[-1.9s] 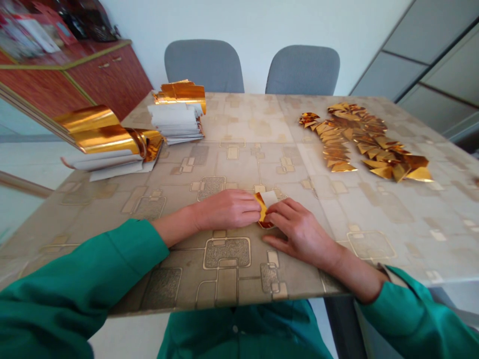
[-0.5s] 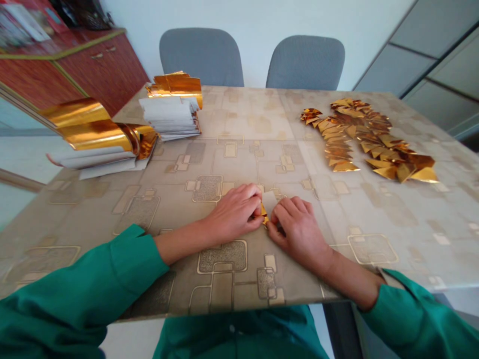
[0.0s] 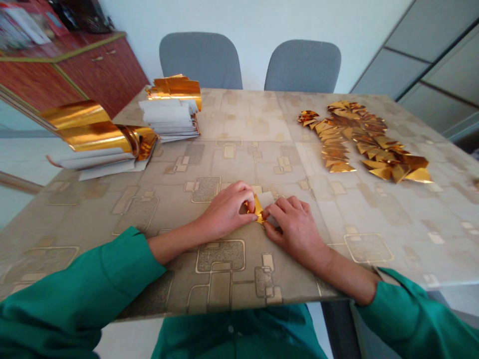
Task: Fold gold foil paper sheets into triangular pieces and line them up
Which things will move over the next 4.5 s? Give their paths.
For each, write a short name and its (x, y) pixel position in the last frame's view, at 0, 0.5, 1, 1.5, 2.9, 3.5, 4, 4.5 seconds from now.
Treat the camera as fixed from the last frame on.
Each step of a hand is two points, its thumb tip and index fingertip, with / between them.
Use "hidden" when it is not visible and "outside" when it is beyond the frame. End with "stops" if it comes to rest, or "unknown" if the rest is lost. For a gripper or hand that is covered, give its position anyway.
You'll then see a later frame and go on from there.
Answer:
left hand: (255, 216)/(251, 213) (258, 217)/(258, 217) (260, 217)/(254, 219) (249, 228)/(259, 227) (246, 234)/(260, 230) (249, 235)/(257, 230) (241, 232)/(250, 227) (242, 224)/(246, 224)
right hand: (267, 221)/(267, 219) (267, 218)/(267, 215) (266, 225)/(267, 216) (267, 226)/(266, 228) (266, 216)/(270, 211) (274, 208)/(274, 211) (266, 222)/(258, 218) (259, 228)/(257, 222)

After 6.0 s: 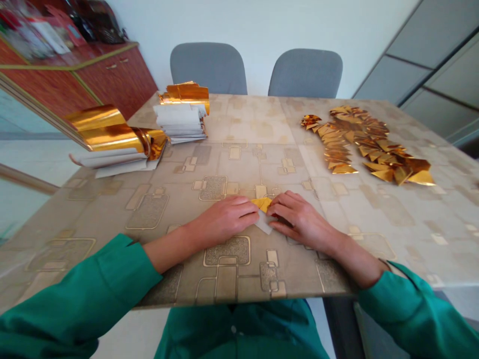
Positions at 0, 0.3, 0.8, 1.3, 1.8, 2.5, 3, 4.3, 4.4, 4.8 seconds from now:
left hand: (255, 219)/(257, 218) (261, 227)/(256, 224) (263, 239)/(260, 221) (261, 217)/(260, 218) (260, 222)/(259, 220) (262, 219)/(255, 220) (262, 219)/(256, 223) (262, 220)/(258, 220) (263, 219)/(260, 221) (251, 231)/(260, 224)
right hand: (269, 223)/(269, 220) (270, 219)/(269, 219) (264, 223)/(267, 218) (265, 235)/(267, 220) (267, 236)/(269, 222) (268, 222)/(273, 227) (269, 222)/(275, 226) stops

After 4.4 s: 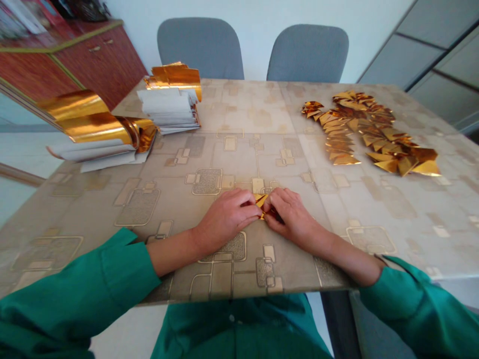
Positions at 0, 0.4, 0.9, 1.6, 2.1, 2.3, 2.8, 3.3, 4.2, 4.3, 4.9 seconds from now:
left hand: (259, 214)/(257, 215) (247, 226)/(257, 219) (261, 219)/(257, 217) (248, 203)/(252, 207) (247, 224)/(258, 219) (247, 226)/(258, 216) (246, 228)/(256, 222) (248, 225)/(258, 218) (254, 228)/(258, 221) (255, 228)/(259, 219) (248, 237)/(258, 219)
right hand: (267, 213)/(266, 214) (268, 213)/(267, 216) (265, 213)/(267, 216) (271, 217)/(264, 213) (266, 214)/(265, 215) (263, 211)/(264, 213) (263, 209)/(266, 212) (263, 209)/(267, 211) (267, 207)/(267, 204) stops

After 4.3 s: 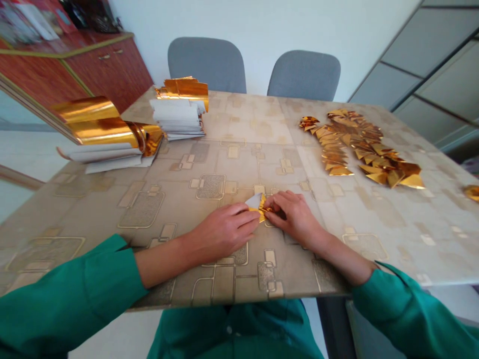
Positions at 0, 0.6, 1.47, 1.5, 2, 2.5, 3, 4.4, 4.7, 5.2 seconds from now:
left hand: (257, 233)/(260, 224) (249, 242)/(259, 224) (247, 215)/(247, 216) (246, 215)/(247, 217) (245, 216)/(244, 217) (241, 210)/(238, 214) (245, 222)/(244, 221) (243, 214)/(243, 216) (246, 215)/(246, 215) (241, 207)/(239, 210)
right hand: (267, 213)/(267, 212) (269, 213)/(266, 211) (262, 214)/(256, 212) (262, 213)/(256, 213) (260, 213)/(259, 215) (262, 210)/(259, 212) (258, 218)/(256, 216) (260, 221)/(255, 215) (259, 213)/(254, 215) (255, 202)/(255, 201)

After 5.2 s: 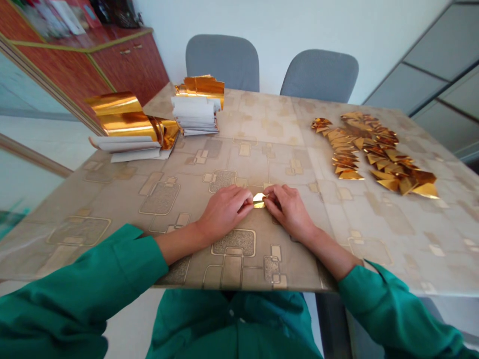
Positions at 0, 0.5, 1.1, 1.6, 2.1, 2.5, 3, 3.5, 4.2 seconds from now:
small folded gold foil paper: (259, 200) (261, 201) (257, 200) (257, 201) (257, 202) (262, 198) (269, 194) (273, 183) (269, 185)
left hand: (250, 204)/(248, 206) (255, 207)/(260, 204) (248, 214)/(258, 209) (239, 213)/(253, 210) (241, 215)/(250, 210) (255, 198)/(251, 201) (263, 190)/(269, 193) (262, 180)/(261, 177) (261, 185)/(266, 187)
right hand: (264, 200)/(263, 198) (262, 198)/(264, 197) (261, 204)/(262, 206) (267, 202)/(263, 204) (266, 201)/(263, 203) (261, 203)/(265, 202) (275, 195)/(271, 200) (281, 185)/(276, 189) (277, 190)/(272, 191)

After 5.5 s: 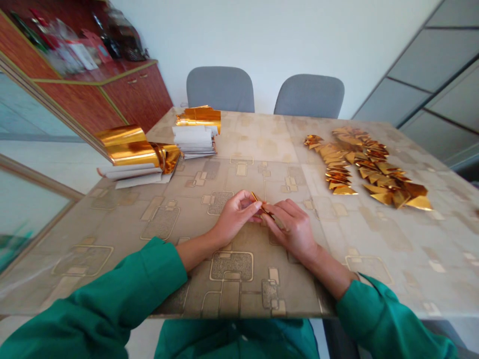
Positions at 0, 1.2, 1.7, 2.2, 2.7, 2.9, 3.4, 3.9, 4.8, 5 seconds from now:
small folded gold foil paper: (258, 202) (264, 209) stops
left hand: (264, 203)/(256, 206) (263, 213)/(265, 208) (261, 213)/(261, 209) (259, 215)/(262, 212) (263, 213)/(263, 214) (260, 215)/(263, 208) (260, 214)/(262, 217) (257, 214)/(261, 211) stops
right hand: (265, 215)/(260, 208) (265, 211)/(265, 206) (273, 215)/(269, 207) (274, 215)/(269, 206) (269, 213)/(266, 211) (270, 213)/(268, 213) (271, 214)/(268, 214) (274, 213)/(271, 212) stops

